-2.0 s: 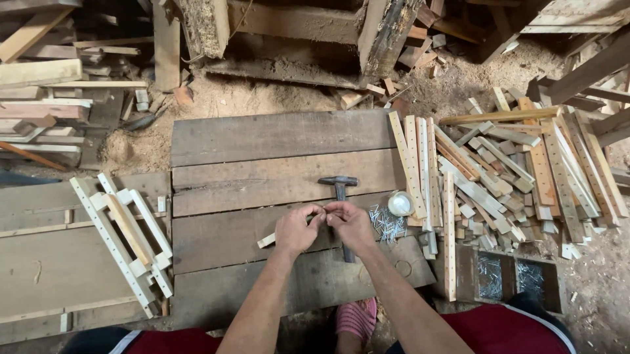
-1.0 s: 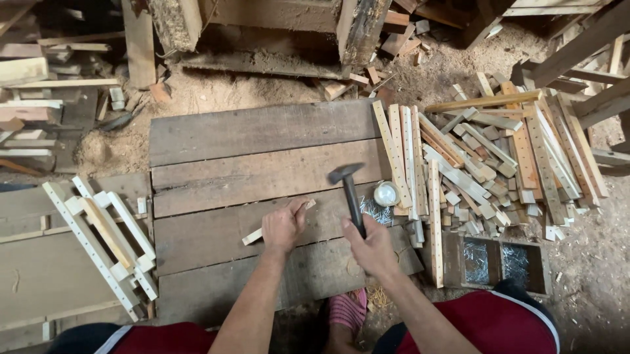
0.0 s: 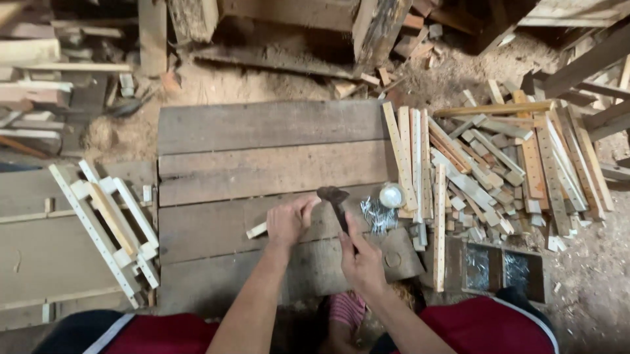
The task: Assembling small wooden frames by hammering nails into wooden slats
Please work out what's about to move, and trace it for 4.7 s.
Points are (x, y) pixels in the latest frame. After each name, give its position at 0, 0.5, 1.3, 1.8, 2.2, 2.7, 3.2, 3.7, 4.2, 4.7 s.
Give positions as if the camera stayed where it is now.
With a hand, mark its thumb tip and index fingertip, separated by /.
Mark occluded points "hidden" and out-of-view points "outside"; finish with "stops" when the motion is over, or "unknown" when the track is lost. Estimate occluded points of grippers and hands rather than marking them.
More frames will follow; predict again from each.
dark metal hammer: (341, 216) (335, 213) (339, 212) (327, 218) (333, 207) (347, 219) stops
short pale wooden slat with end blocks: (283, 217) (283, 218) (284, 218) (283, 227) (286, 214) (270, 219) stops
left hand: (313, 203)/(312, 202) (310, 207)/(308, 198) (309, 209)/(306, 199) (310, 206)/(303, 194) (313, 208)/(302, 194) (299, 210)/(293, 198) (298, 212)/(294, 202) (300, 210)/(295, 201) (300, 211)/(297, 203) (301, 208)/(302, 204)
right hand: (343, 239)/(349, 215) (340, 237)/(343, 210) (338, 233)/(347, 210) (335, 226)/(341, 202) (332, 230)/(335, 205) (342, 226)/(351, 216) (374, 219)/(373, 220) (371, 232)/(377, 229) (363, 237)/(363, 235) (307, 200)/(305, 202)

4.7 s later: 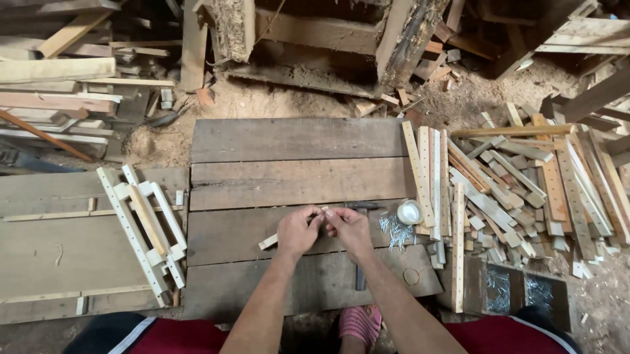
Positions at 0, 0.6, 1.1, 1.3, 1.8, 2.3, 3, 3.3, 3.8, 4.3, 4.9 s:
dark metal hammer: (361, 234) (361, 234) (352, 228) (341, 235) (346, 236) (352, 231) (348, 230) (340, 228) (363, 232) stops
short pale wooden slat with end blocks: (293, 227) (295, 228) (294, 228) (293, 230) (291, 229) (296, 230) (294, 226) (293, 226) (309, 215) (317, 227) (289, 207)
left hand: (321, 218)/(322, 215) (316, 215)/(319, 211) (319, 214)/(319, 211) (317, 220)/(320, 214) (317, 214)/(319, 214) (318, 219)/(318, 216) (314, 219)/(314, 204) (317, 214)/(312, 203) (302, 193)/(294, 201) (338, 235)/(346, 229) (315, 203)/(312, 193)
right hand: (327, 211)/(325, 212) (349, 248)/(365, 247) (361, 245)/(352, 254) (348, 250)/(346, 261) (350, 254)/(348, 259) (357, 278)/(360, 287) (349, 246)/(352, 257) (341, 242)/(344, 254) (348, 235)/(355, 230) (365, 223)/(363, 224) (392, 230)/(390, 231)

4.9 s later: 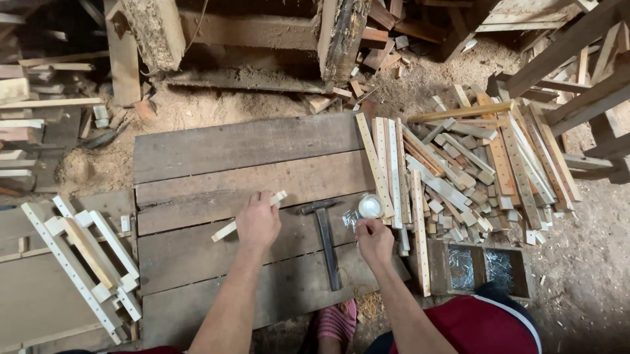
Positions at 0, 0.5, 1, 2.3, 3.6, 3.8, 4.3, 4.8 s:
dark metal hammer: (326, 234) (326, 234) (326, 234) (289, 203) (288, 199) (286, 203) (313, 213) (312, 213)
left hand: (276, 209)/(272, 199) (274, 205)/(270, 193) (277, 201)/(277, 199) (268, 197)/(272, 193) (265, 200)/(264, 194) (266, 204)/(263, 200) (275, 208)/(272, 199) (283, 206)/(283, 194)
right hand: (357, 225)/(356, 225) (319, 214)/(323, 206) (283, 202)/(286, 191) (299, 223)/(295, 227) (297, 214)/(300, 232) (295, 216)/(299, 233) (320, 224)/(323, 233) (356, 227)/(358, 226)

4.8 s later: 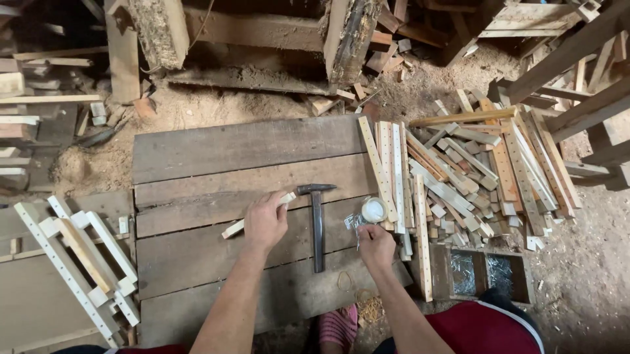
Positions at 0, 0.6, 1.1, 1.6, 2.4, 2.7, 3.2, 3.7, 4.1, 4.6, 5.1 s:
dark metal hammer: (318, 218) (318, 218) (318, 218) (318, 218) (313, 210) (309, 213) (307, 214) (310, 204) (313, 212) (323, 213) (328, 223)
short pale wooden slat with end blocks: (259, 214) (259, 215) (260, 214) (261, 214) (259, 215) (258, 216) (257, 215) (260, 214) (260, 214) (259, 212) (305, 225)
left hand: (286, 207)/(285, 195) (286, 206)/(285, 191) (289, 205)/(288, 201) (282, 201)/(286, 199) (283, 198)/(284, 199) (282, 199)/(287, 200) (277, 204)/(283, 191) (278, 198)/(282, 195) (278, 200)/(281, 190) (276, 208)/(276, 199) (311, 210)/(311, 207)
right hand: (358, 228)/(360, 228) (338, 219)/(334, 218) (292, 200)/(292, 199) (310, 203)/(307, 201) (320, 230)/(318, 236) (314, 233)/(315, 241) (313, 231)/(318, 234) (315, 224)/(316, 228) (314, 228)/(320, 231) (323, 225)/(317, 235) (384, 224)/(385, 223)

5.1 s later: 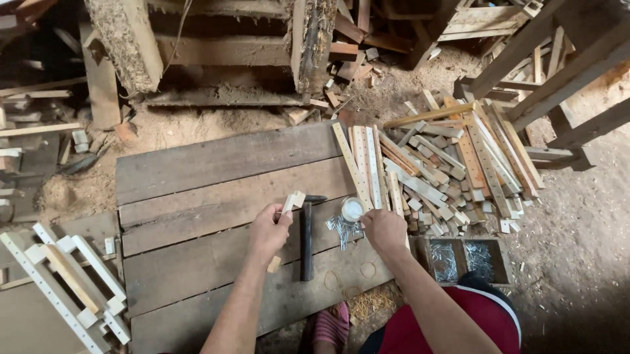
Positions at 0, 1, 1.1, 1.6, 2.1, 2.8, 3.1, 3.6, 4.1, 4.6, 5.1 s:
short pale wooden slat with end blocks: (285, 230) (310, 242) (311, 241) (309, 236) (298, 228) (332, 231) (352, 233) (312, 228) (303, 214) (290, 218) (281, 213)
long yellowish slat with holes: (400, 218) (400, 218) (400, 218) (400, 218) (400, 218) (400, 218) (403, 232) (312, 238) (273, 238) (283, 232) (274, 224)
thin glue applicator stick: (360, 217) (338, 217) (342, 212) (333, 231) (310, 262) hidden hidden hidden hidden hidden hidden
left hand: (290, 215)/(291, 213) (312, 222)/(320, 224) (313, 222)/(321, 225) (306, 217)/(317, 217) (297, 208)/(307, 211) (332, 210)/(337, 211) (352, 208)/(355, 211) (303, 206)/(311, 213) (266, 210)/(274, 211) (281, 200)/(276, 202) (271, 196)/(270, 203)
right hand: (363, 223)/(364, 222) (347, 224)/(346, 223) (349, 219)/(349, 219) (343, 236)/(341, 236) (322, 269)/(321, 269) (362, 226)/(368, 219) (394, 237)/(401, 237) (319, 228)/(324, 240) (312, 223)/(310, 222) (296, 224)/(294, 225) (301, 263)/(305, 229)

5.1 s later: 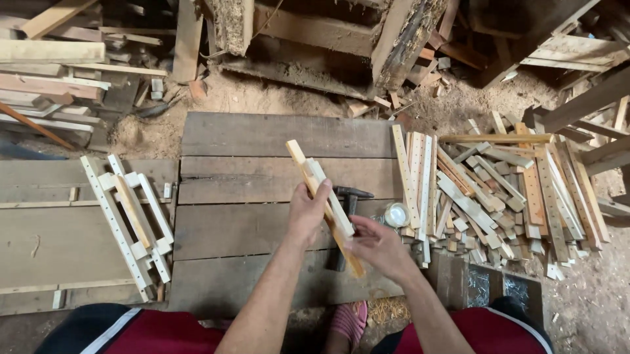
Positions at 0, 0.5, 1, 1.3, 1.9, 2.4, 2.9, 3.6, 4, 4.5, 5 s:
short pale wooden slat with end blocks: (331, 199) (329, 196) (333, 197) (334, 197) (333, 193) (333, 192) (332, 193) (332, 193) (334, 194) (353, 209) (351, 219)
long yellowish slat with holes: (325, 207) (322, 207) (325, 205) (328, 203) (326, 200) (326, 200) (326, 200) (334, 195) (339, 194) (347, 212) (340, 228)
left hand: (327, 180)/(321, 187) (325, 176)/(320, 184) (329, 177)/(322, 183) (332, 177)/(324, 181) (329, 174)/(323, 181) (329, 174)/(324, 180) (329, 174)/(324, 180) (328, 176)/(328, 178) (328, 179)/(330, 179) (340, 185)/(343, 187) (336, 186)/(338, 183)
right hand: (344, 251)/(352, 220) (348, 243)/(351, 228) (352, 245)/(356, 232) (354, 244)/(358, 230) (357, 240)/(360, 227) (356, 239)/(359, 227) (356, 238)/(358, 228) (350, 240)/(360, 227) (353, 237)/(362, 229) (360, 229)/(346, 229) (364, 236)/(338, 247)

